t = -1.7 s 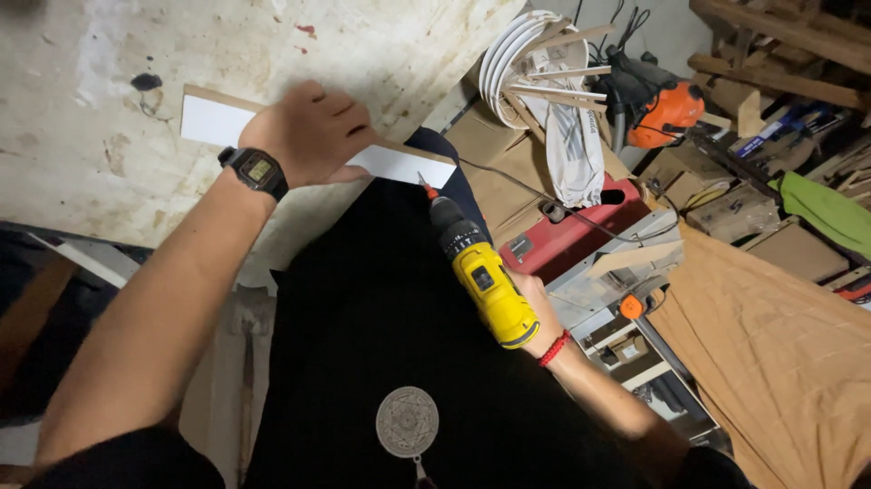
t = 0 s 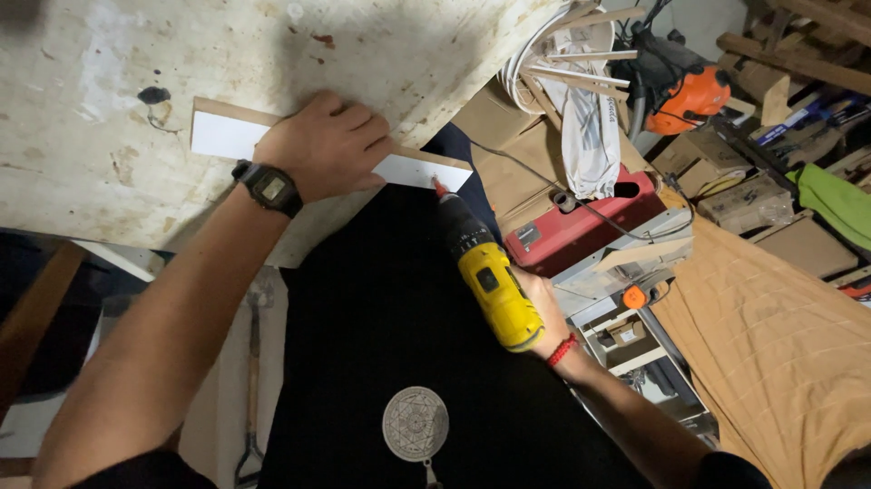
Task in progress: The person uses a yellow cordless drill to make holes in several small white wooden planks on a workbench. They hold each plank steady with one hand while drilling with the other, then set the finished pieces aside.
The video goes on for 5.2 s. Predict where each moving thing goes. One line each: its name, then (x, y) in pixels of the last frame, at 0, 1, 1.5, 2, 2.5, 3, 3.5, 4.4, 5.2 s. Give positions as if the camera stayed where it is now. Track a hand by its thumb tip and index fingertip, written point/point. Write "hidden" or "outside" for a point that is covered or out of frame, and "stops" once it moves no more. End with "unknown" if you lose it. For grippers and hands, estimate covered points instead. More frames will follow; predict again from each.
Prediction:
yellow cordless drill: (487, 276) (569, 350) (557, 340) (498, 310) (496, 294) (492, 296) (494, 297) (494, 299) (479, 274)
small white wooden plank: (329, 147) (345, 161) (338, 173) (331, 185) (327, 173) (328, 174) (327, 172) (327, 173) (315, 166)
left hand: (379, 176)/(380, 145) (386, 189)/(373, 145) (379, 191)/(363, 186) (380, 204)/(364, 163) (375, 197)/(360, 159) stops
right hand: (485, 295)/(488, 280) (583, 399)/(561, 364) (518, 362)/(519, 341) (481, 337)/(488, 317) (483, 328)/(491, 299) (480, 331)/(486, 301) (481, 333)/(485, 305) (481, 334)/(484, 309) (469, 313)/(480, 288)

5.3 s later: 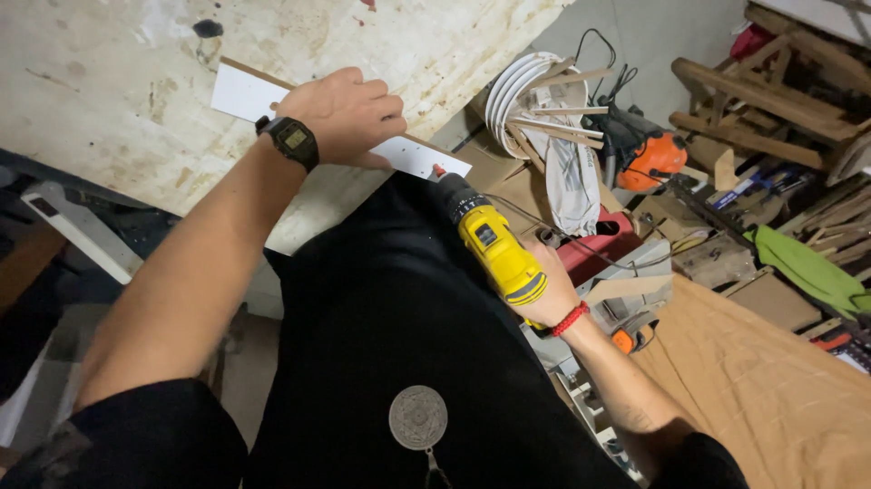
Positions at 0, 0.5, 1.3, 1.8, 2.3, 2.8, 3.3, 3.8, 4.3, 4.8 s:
yellow cordless drill: (490, 242) (498, 238) (586, 282) (563, 280) (525, 286) (514, 283) (514, 257) (564, 265) (556, 239) (513, 274)
small white wooden plank: (340, 125) (346, 131) (454, 178) (351, 166) outside outside outside hidden hidden hidden
small white wooden plank: hidden hidden hidden outside outside outside outside outside (354, 130) (339, 155)
left hand: (387, 165)/(383, 129) (390, 170)/(383, 129) (445, 194)/(447, 152) (352, 167)/(323, 184) outside outside outside outside (354, 157)/(353, 105) (386, 171)/(395, 101)
right hand: (485, 278)/(493, 256) (496, 283)/(494, 257) (555, 304)/(559, 281) (531, 300)/(533, 279) (499, 308)/(498, 294) (490, 306)/(490, 293) (494, 283)/(494, 273) (539, 284)/(545, 273) (533, 269)/(538, 256) (500, 309)/(509, 277)

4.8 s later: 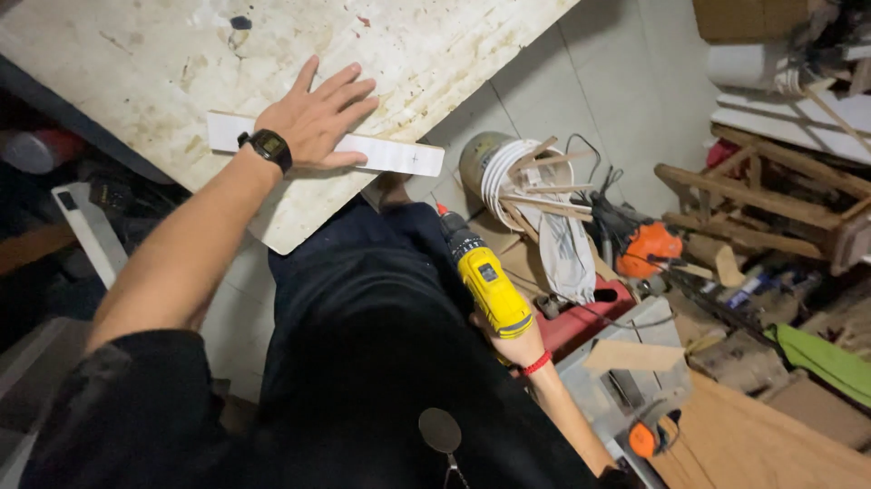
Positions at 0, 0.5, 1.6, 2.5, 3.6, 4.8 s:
yellow cordless drill: (485, 277) (472, 259) (473, 253) (473, 245) (471, 264) (473, 260)
left hand: (364, 160)/(376, 102) (362, 173)/(364, 136) (371, 174)/(368, 140) (370, 174)/(364, 138) (365, 174)/(371, 137) (366, 172)/(377, 136)
right hand: (472, 315)/(480, 281) (453, 296)/(461, 265) (460, 288)/(470, 251) (457, 279)/(463, 247) (448, 288)/(457, 271) (453, 280)/(456, 271)

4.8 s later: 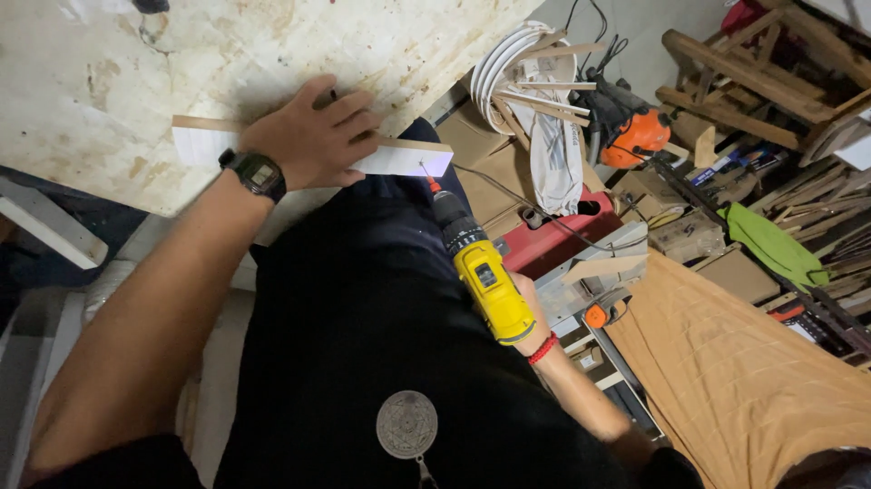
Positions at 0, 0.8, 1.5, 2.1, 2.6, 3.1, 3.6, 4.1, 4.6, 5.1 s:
yellow cordless drill: (483, 276) (485, 266) (480, 258) (476, 255) (469, 248) (474, 246) (552, 306) (492, 302) (471, 290) (458, 282)
small white wooden plank: (313, 151) (314, 146) (313, 145) (312, 143) (314, 140) (314, 151) (318, 158) (299, 132) (306, 139) (303, 140)
left hand: (360, 174)/(371, 133) (371, 163)/(360, 130) (370, 160)/(364, 128) (372, 154)/(363, 125) (367, 155)/(362, 127) (363, 171)/(362, 136) (361, 186)/(366, 142) (360, 188)/(359, 143) (356, 184)/(366, 146) (352, 180)/(366, 145)
right hand: (465, 302)/(465, 283) (461, 296)/(478, 288) (461, 283)/(482, 278) (457, 273)/(477, 274) (458, 265)/(472, 270) (461, 279)/(473, 268) (535, 353)/(535, 323) (473, 339)/(485, 310) (456, 326)/(463, 292) (446, 314)/(452, 279)

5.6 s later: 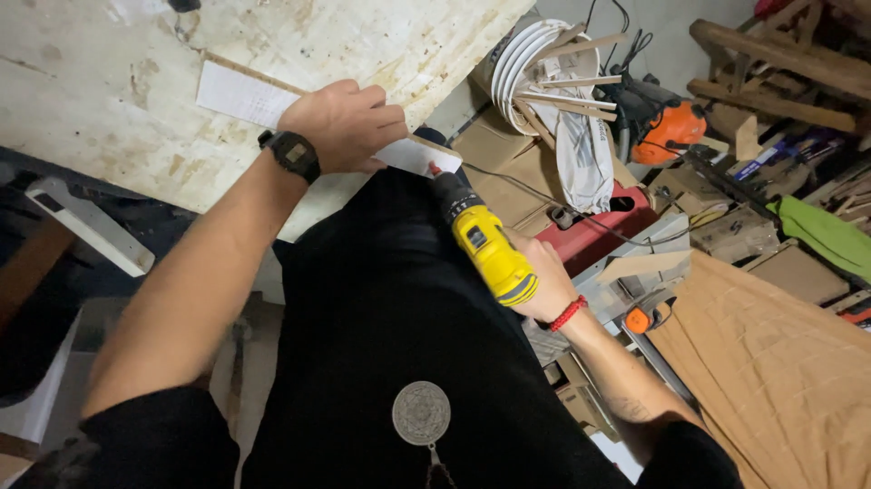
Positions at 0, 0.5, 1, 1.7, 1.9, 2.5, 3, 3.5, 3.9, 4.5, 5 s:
yellow cordless drill: (482, 244) (562, 288) (556, 256) (529, 252) (529, 251) (509, 269) stops
small white wooden plank: (329, 124) (333, 125) (409, 100) (344, 97) (354, 92) (361, 88) (367, 108) stops
left hand: (380, 166)/(389, 131) (386, 168)/(381, 132) (389, 84)/(319, 58) (351, 83)/(293, 85) (370, 74)/(280, 40) (396, 143)/(380, 79) (395, 158)/(386, 113) stops
right hand: (476, 272)/(488, 254) (554, 334)/(562, 298) (539, 291)/(540, 262) (515, 286)/(518, 257) (510, 292)/(513, 263) (499, 301)/(507, 271) (498, 300)/(507, 259) (503, 297)/(505, 264) (504, 294)/(506, 255) stops

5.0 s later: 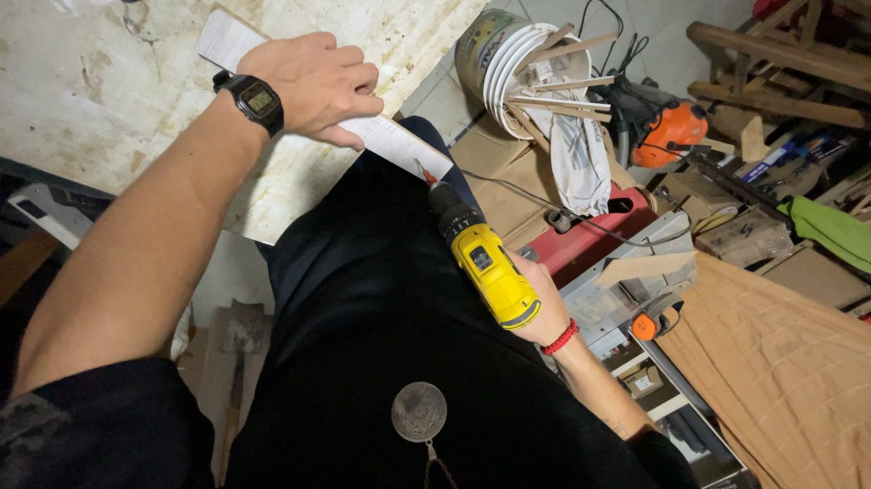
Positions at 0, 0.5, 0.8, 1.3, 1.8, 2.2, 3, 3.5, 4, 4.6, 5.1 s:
yellow cordless drill: (483, 261) (479, 257) (480, 251) (481, 238) (481, 239) (477, 240) (477, 234) (478, 232) (464, 231) (489, 247) (523, 280)
small white wooden plank: (327, 101) (322, 96) (319, 90) (318, 85) (315, 82) (316, 79) (316, 80) (316, 79) (312, 85) (319, 88) (317, 99)
left hand: (361, 150)/(352, 105) (360, 146)/(355, 104) (358, 138)/(358, 104) (359, 141)/(355, 92) (357, 135)/(360, 84) (357, 129)/(363, 79) (356, 133)/(361, 80) (357, 131)/(364, 78) (356, 136)/(362, 93) (358, 139)/(360, 96) (357, 120)/(349, 125)
right hand: (475, 293)/(476, 249) (469, 289)/(474, 265) (467, 284)/(474, 265) (464, 279)/(469, 252) (467, 273)/(471, 246) (459, 271)/(465, 246) (459, 261)/(464, 242) (459, 258)/(465, 241) (447, 265)/(456, 233) (481, 289)/(483, 248) (506, 321)/(510, 283)

